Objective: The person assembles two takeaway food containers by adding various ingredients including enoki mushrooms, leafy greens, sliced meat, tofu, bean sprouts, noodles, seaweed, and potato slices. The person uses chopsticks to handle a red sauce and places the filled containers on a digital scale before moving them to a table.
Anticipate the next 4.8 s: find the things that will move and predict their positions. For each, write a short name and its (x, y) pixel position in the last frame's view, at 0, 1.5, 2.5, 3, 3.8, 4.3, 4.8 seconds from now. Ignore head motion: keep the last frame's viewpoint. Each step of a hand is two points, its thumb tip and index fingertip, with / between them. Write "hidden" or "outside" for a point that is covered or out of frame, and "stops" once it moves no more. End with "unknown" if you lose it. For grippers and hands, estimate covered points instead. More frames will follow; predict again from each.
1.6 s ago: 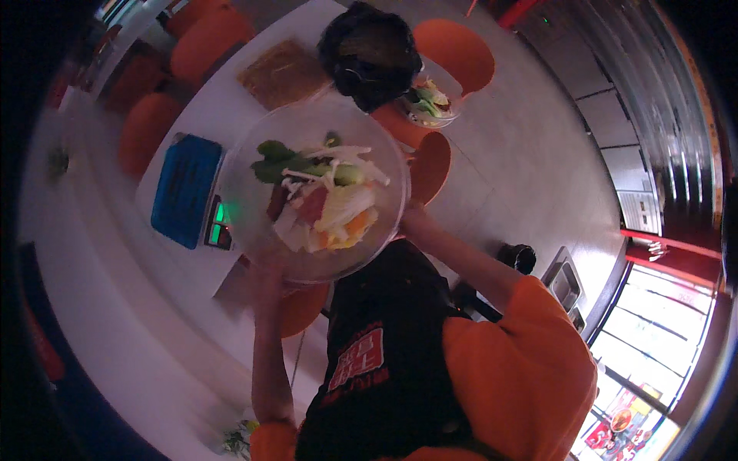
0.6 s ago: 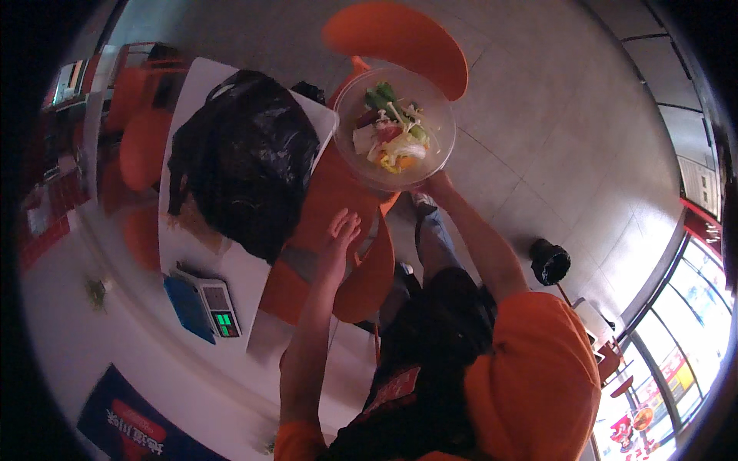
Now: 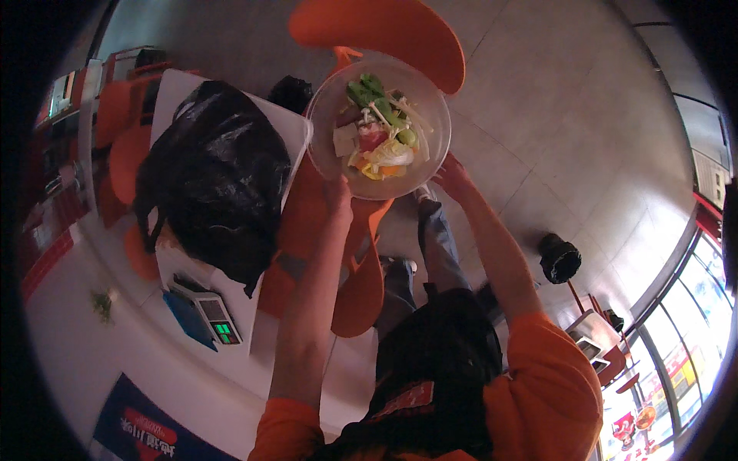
clear bowl of vegetables and meat: (378, 129) (380, 133) (456, 185) (480, 337) (455, 302) (436, 313) (438, 322)
left hand: (342, 174)/(341, 173) (344, 176)/(345, 180) (412, 219)/(411, 196) (491, 281)/(450, 214) (311, 364)/(306, 326) (351, 353)/(345, 334) (431, 362)/(435, 359)
right hand: (426, 172)/(423, 154) (436, 138)/(431, 124) (508, 174)/(498, 165) (545, 257)/(534, 236) (512, 257)/(491, 227) (510, 277)/(486, 246) (504, 300)/(476, 272)

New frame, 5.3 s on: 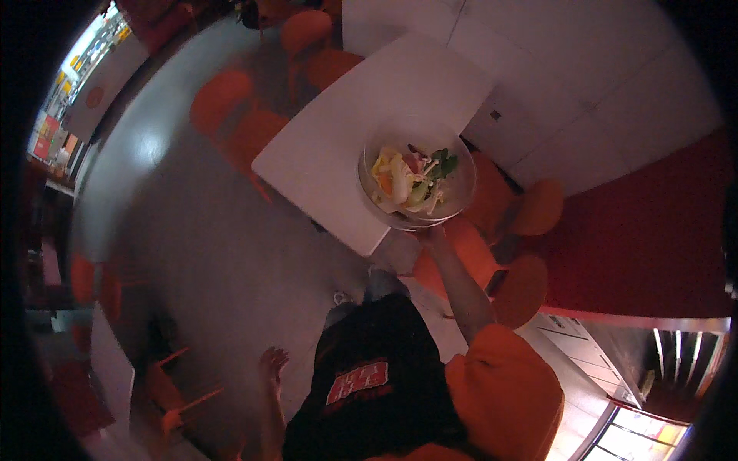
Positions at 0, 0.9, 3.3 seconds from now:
clear bowl of vegetables and meat: (417, 175) (395, 245) hidden
clear bowl of vegetables and meat: (406, 212) (401, 302) hidden
left hand: (275, 352)/(277, 345) outside unknown
right hand: (431, 207)/(420, 202) (424, 342)/(416, 335) unknown

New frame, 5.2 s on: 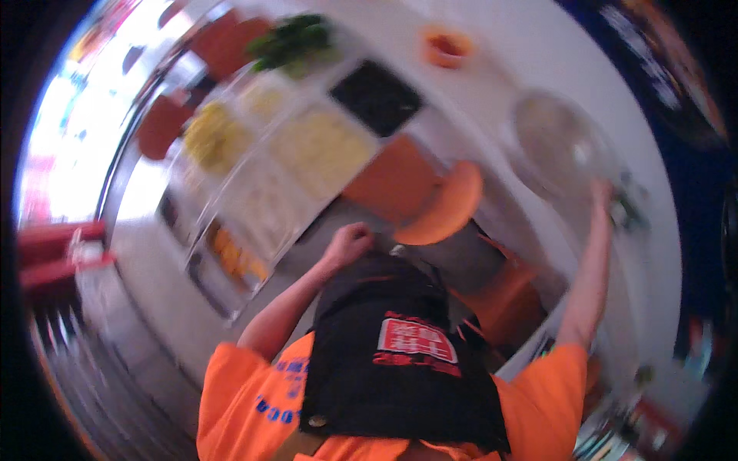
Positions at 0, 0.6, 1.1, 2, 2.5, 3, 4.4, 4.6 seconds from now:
clear plastic bowl: (558, 146) outside outside outside outside outside stops
clear plastic bowl: (558, 146) outside outside outside outside outside stops
left hand: (364, 240)/(366, 242) outside outside outside outside outside outside outside
right hand: (589, 179)/(589, 181) outside outside outside outside outside outside outside

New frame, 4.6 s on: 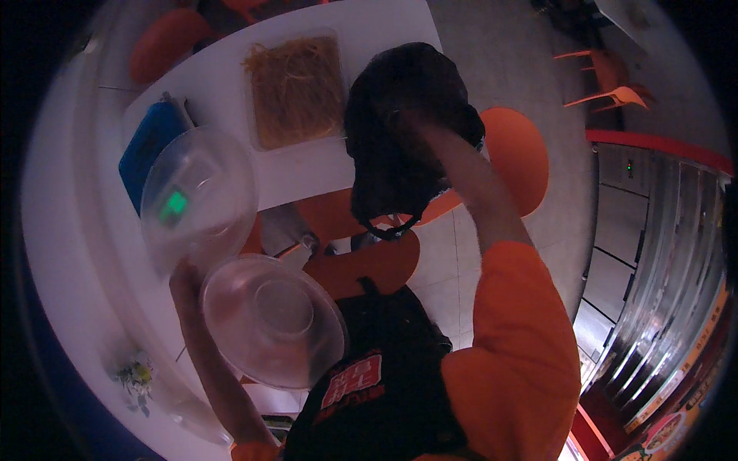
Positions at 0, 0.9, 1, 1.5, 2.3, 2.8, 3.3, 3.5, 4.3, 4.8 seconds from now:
clear plastic bowl: (198, 199) (241, 157) (245, 154) (270, 140) (265, 137) (195, 177) (202, 175) (202, 173) (212, 156) (226, 139)
clear plastic bowl: (274, 320) (289, 303) (290, 301) (296, 293) (295, 292) (269, 313) (275, 306) (273, 304) (270, 291) (278, 274)
handful of bean sprouts: hidden (423, 122) (417, 125) (441, 134) (268, 134) (204, 179) (208, 176) (208, 175) (215, 162) (228, 144)
handful of bean sprouts: hidden hidden hidden hidden hidden hidden (409, 114) (411, 114) (420, 116) (441, 144)
left hand: (186, 260)/(193, 256) (212, 223)/(210, 208) (211, 217)/(213, 205) (229, 201)/(227, 182) (223, 203)/(223, 184) (183, 251)/(184, 236) (186, 236)/(188, 237) (184, 235)/(188, 228) (186, 212)/(188, 224) (198, 197)/(202, 203)
right hand: (399, 101)/(400, 89) (431, 115)/(431, 101) (433, 117)/(433, 101) (440, 131)/(453, 118) (408, 129)/(410, 117) (391, 116)/(391, 103) (410, 98)/(410, 89) (414, 98)/(417, 92) (423, 105)/(431, 98) (447, 140)/(448, 129)

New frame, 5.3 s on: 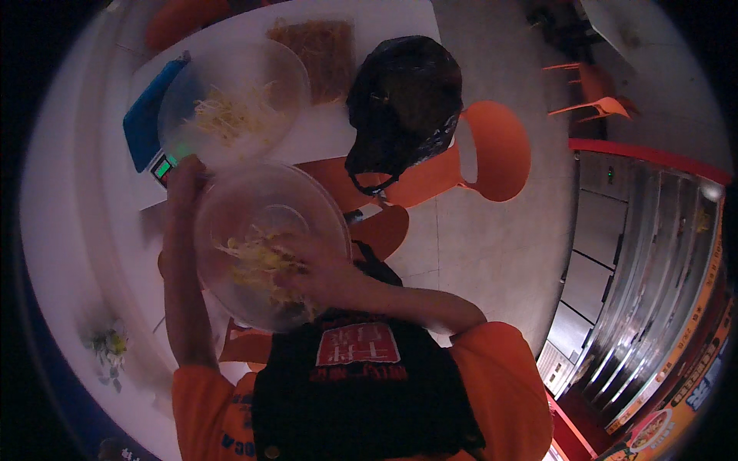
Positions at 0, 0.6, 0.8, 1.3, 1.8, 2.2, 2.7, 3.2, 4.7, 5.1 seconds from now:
clear plastic bowl: (234, 104) (199, 142) (200, 151) (225, 129) (242, 113) (248, 107) (259, 89) (249, 92) (207, 132) (210, 127)
clear plastic bowl: (271, 245) (270, 272) (270, 277) (275, 260) (282, 246) (287, 245) (291, 233) (291, 239) (270, 260) (271, 259)
handful of bean sprouts: (234, 114) (201, 142) (201, 155) (222, 128) (238, 113) (241, 113) (260, 93) (255, 94) hidden hidden
handful of bean sprouts: (265, 263) (262, 266) (264, 271) (266, 254) (271, 244) (274, 244) (279, 234) (280, 238) (260, 259) (261, 255)
handful of flat noodles: hidden hidden (321, 68) (326, 46) (297, 6) outside hidden (230, 84) (214, 130) (217, 126)
left hand: (199, 165)/(199, 170) (177, 199)/(181, 213) (179, 212)/(187, 209) (195, 187)/(197, 177) (212, 168)/(208, 157) (223, 167)/(219, 153) (225, 146)/(220, 133) (219, 158)/(214, 143) (187, 196)/(184, 185) (187, 191)/(185, 180)
right hand: (282, 276)/(271, 242) (317, 82)/(324, 85) (310, 74)/(316, 73) (319, 51)/(328, 45) outside unknown

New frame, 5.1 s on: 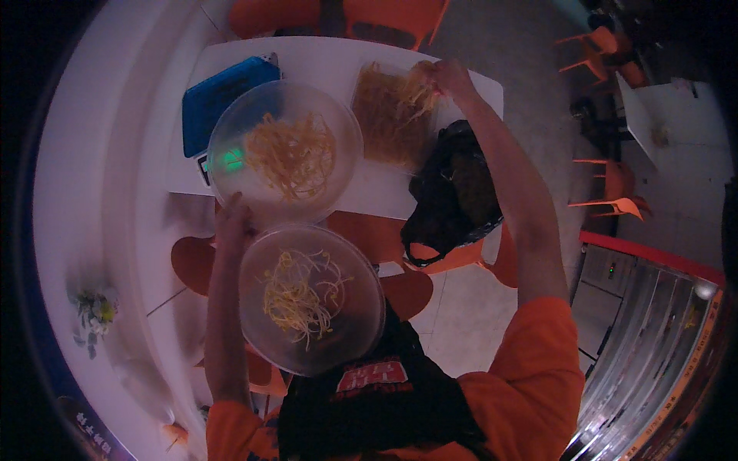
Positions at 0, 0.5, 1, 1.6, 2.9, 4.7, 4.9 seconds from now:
clear plastic bowl: (285, 153) (285, 151) (289, 145) (300, 139) (188, 280) outside outside
clear plastic bowl: (311, 300) (311, 297) (312, 292) (317, 282) (296, 360) (315, 437) (301, 437)
handful of bean sprouts: (302, 294) (303, 293) (302, 289) (310, 281) hidden hidden hidden
handful of flat noodles: (292, 154) (291, 152) (294, 149) (303, 149) (189, 282) outside outside
handful of flat noodles: (415, 90) (416, 86) (429, 42) outside (288, 362) (311, 434) (298, 436)
left hand: (245, 208)/(242, 193) (246, 206)/(241, 191) (247, 199)/(243, 184) (259, 188)/(260, 176) (200, 327)/(199, 329) outside outside
right hand: (423, 73)/(428, 82) (420, 69)/(426, 75) (448, 28)/(448, 31) unknown

